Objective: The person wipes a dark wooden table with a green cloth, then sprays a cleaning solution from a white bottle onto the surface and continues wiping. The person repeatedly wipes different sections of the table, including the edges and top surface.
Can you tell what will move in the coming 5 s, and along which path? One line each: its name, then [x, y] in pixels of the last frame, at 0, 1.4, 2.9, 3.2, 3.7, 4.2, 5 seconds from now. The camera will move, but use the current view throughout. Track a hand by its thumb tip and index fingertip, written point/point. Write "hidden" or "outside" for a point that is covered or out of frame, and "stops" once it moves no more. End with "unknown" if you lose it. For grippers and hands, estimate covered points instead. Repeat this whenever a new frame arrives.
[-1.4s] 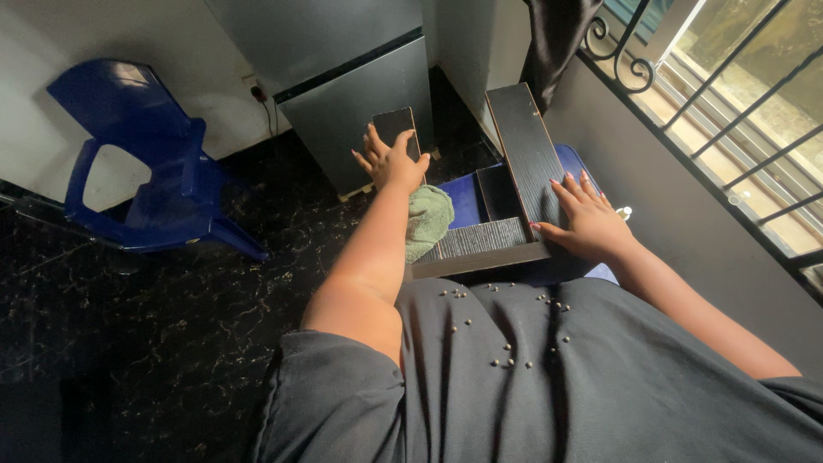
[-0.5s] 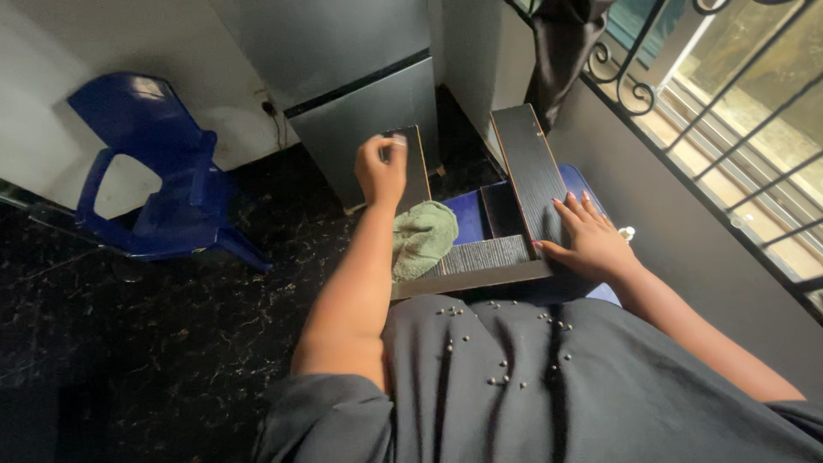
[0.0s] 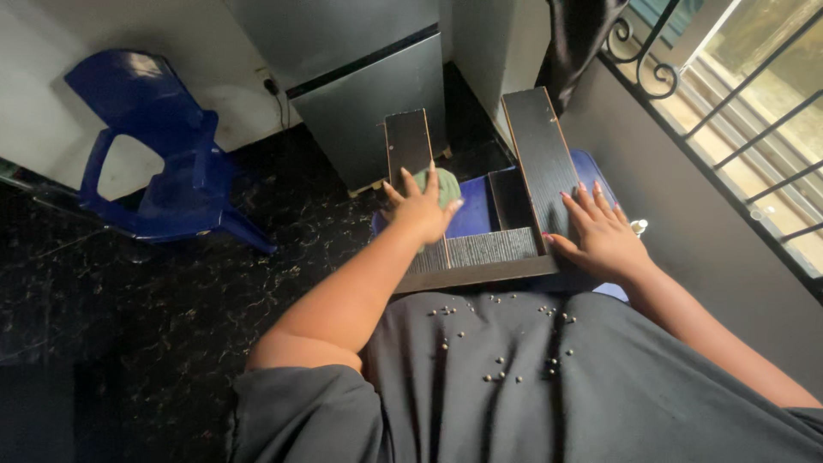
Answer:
green cloth: [435, 193] [400, 153] [528, 211] [528, 224] [542, 219] [566, 207] [587, 209]
left hand: [462, 200]/[433, 162] [414, 171]/[394, 142] [453, 191]/[474, 154] [466, 189]/[474, 165] [441, 191]/[432, 159] [450, 203]/[440, 154] [454, 229]/[454, 185]
right hand: [550, 240]/[567, 192] [541, 231]/[567, 176] [627, 177]/[594, 145] [591, 239]/[560, 203] [613, 171]/[626, 116] [653, 183]/[658, 133] [674, 163]/[679, 144]

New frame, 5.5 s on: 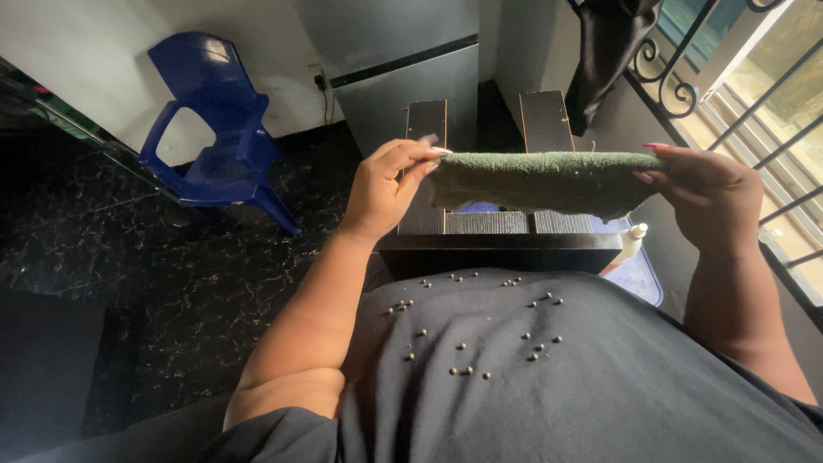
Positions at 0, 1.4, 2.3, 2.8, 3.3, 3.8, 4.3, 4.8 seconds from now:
green cloth: [547, 180] [535, 210] [540, 178] [533, 197] [571, 200] [564, 125] [561, 91] [569, 111]
left hand: [434, 165]/[437, 151] [510, 186]/[507, 161] [512, 198]/[525, 179] [492, 190]/[499, 190] [463, 215]/[420, 184] [473, 238]/[433, 197] stops
right hand: [650, 178]/[656, 159] [572, 189]/[572, 158] [570, 158]/[522, 163] [552, 185]/[535, 167] [534, 238]/[540, 193] [517, 164]/[515, 132] [517, 111]/[520, 103] [561, 95]/[580, 114]

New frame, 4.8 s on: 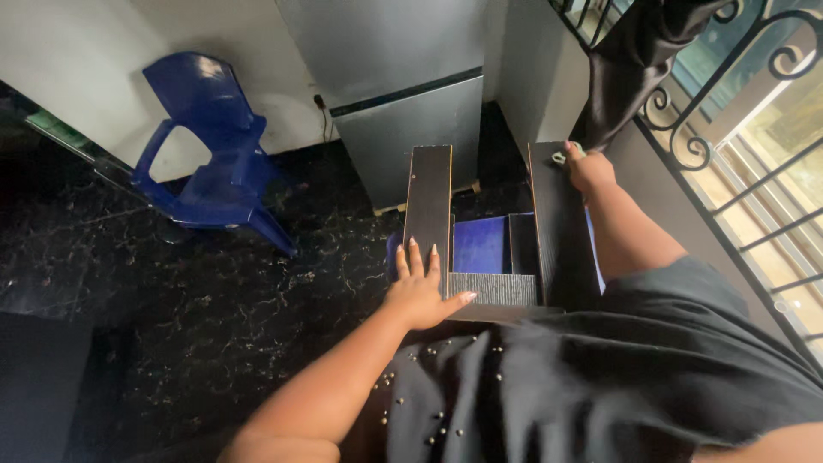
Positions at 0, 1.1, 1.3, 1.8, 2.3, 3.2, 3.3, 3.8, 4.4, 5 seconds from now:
green cloth: [571, 156] [661, 232] [571, 253] [424, 217] [438, 268] [434, 178] [433, 177] [435, 212] [418, 269] [408, 233]
left hand: [472, 300]/[430, 250] [470, 295]/[429, 243] [490, 301]/[467, 236] [423, 245]/[407, 219] [455, 285]/[435, 236] [449, 171]/[432, 137] [447, 169]/[428, 138] [452, 214]/[436, 175] [433, 289]/[434, 246] [377, 228]/[413, 224]
right hand: [564, 140]/[581, 158] [701, 220]/[685, 201] [631, 224]/[582, 223] [562, 276]/[575, 252] [557, 288]/[569, 263] [539, 291]/[573, 254] [540, 294]/[574, 257] [549, 288]/[579, 252] [569, 281]/[589, 253] [545, 283]/[552, 242]

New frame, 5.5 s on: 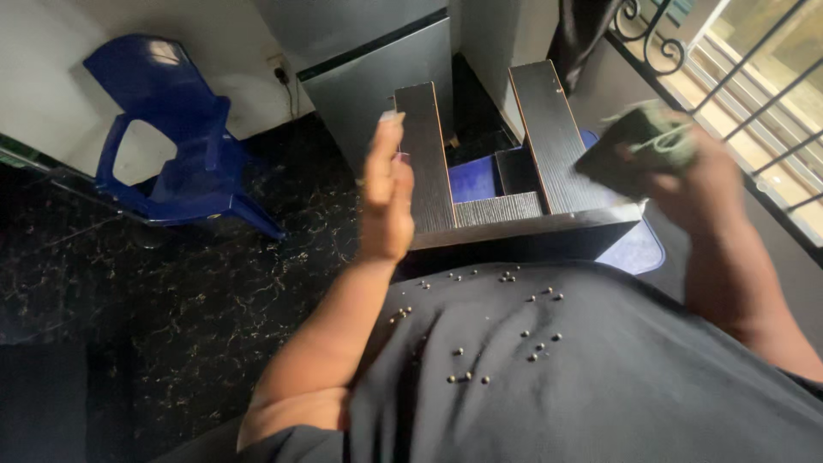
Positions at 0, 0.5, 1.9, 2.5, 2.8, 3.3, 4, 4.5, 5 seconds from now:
green cloth: [637, 148] [576, 209] [593, 201] [625, 231] [583, 248] [660, 205] [563, 183] stops
small dark wooden table: [495, 188] [495, 188] [487, 180] [504, 174] [455, 180] [493, 195] [494, 179] stops
left hand: [399, 164]/[392, 119] [318, 174]/[338, 135] [402, 272]/[401, 242] [468, 243]/[431, 219] [521, 246]/[472, 218] [578, 272]/[542, 246] [455, 444]/[582, 418] [502, 382]/[537, 335] [473, 437]/[530, 315]
right hand: [626, 158]/[641, 129] [534, 224]/[548, 196] [599, 209]/[599, 184] [638, 225]/[629, 221] [588, 246]/[592, 245] [678, 185]/[662, 175] [564, 202]/[559, 179] stops

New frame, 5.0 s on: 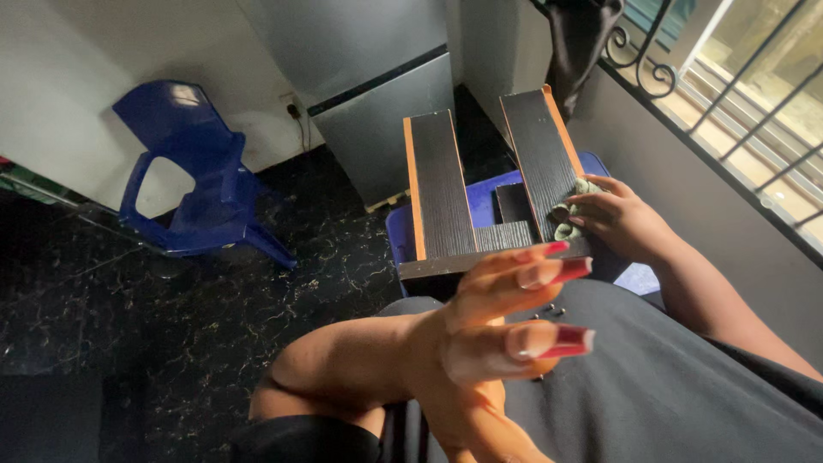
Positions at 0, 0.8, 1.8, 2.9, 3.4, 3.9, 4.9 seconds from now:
green cloth: [574, 210] [585, 204] [525, 112] [534, 162] [561, 193] stops
left hand: outside/[556, 342] [611, 428]/[600, 301] [504, 246]/[458, 196] [497, 248]/[457, 196] stops
right hand: [577, 222]/[569, 203] [585, 217]/[579, 198] [515, 122]/[518, 98] [534, 184]/[530, 171] [554, 89]/[567, 77] [565, 132]/[548, 127] [570, 126]/[556, 128]

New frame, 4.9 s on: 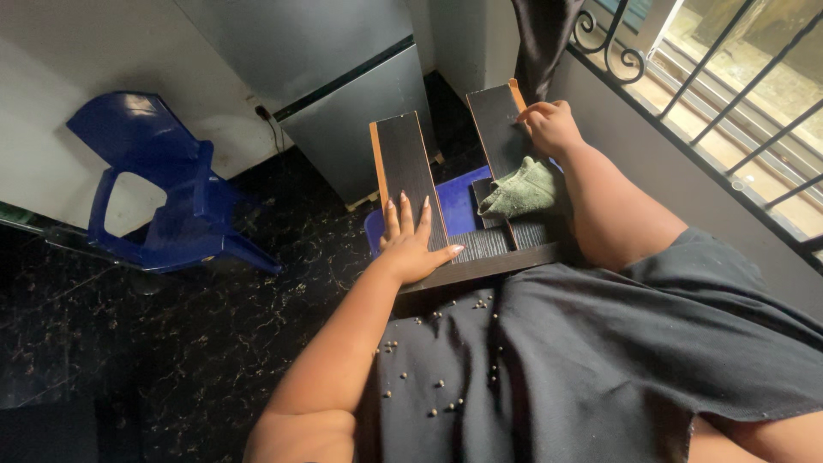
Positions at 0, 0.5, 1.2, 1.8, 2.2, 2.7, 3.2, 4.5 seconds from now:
green cloth: [521, 189] [521, 189] [521, 189] [521, 189] [521, 189] [521, 189] [520, 195] [523, 172]
right hand: [532, 117]/[518, 120] [530, 118]/[519, 117] [511, 121]/[515, 124] [513, 120]/[510, 119] [511, 120]/[521, 114] [509, 117]/[517, 118] [504, 208]/[503, 156] [506, 202]/[494, 162]

